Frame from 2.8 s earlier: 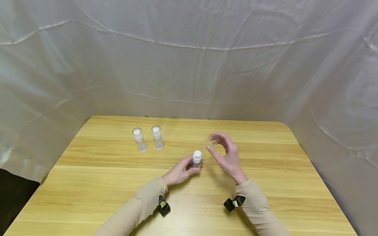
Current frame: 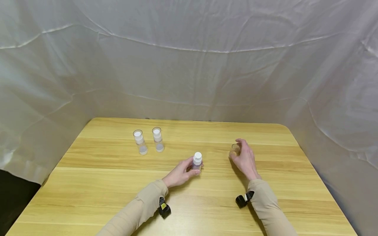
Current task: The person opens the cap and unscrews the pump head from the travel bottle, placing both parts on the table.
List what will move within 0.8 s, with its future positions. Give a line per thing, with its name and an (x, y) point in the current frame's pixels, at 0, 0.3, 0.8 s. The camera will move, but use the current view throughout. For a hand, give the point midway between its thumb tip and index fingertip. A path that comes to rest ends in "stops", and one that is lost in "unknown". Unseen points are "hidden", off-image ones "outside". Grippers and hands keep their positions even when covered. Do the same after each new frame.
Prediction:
right hand: (235, 147) (231, 141) (202, 157)

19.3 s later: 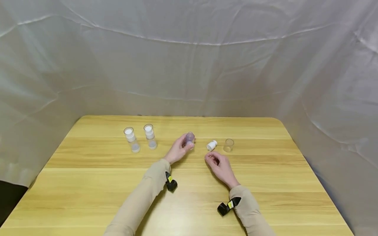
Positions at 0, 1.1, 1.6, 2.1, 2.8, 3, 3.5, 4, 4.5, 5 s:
capped clear travel bottle with white pump: (150, 136) (150, 136) (150, 136) (150, 136) (151, 136) (156, 138) (178, 149) (191, 157) stops
left hand: (195, 139) (178, 136) (156, 128) (152, 133) (159, 138) (163, 140) (185, 154) (198, 162) stops
right hand: (206, 158) (206, 158) (206, 158) (206, 158) (205, 158) (205, 159) (205, 158) (207, 157) (205, 157) (198, 154)

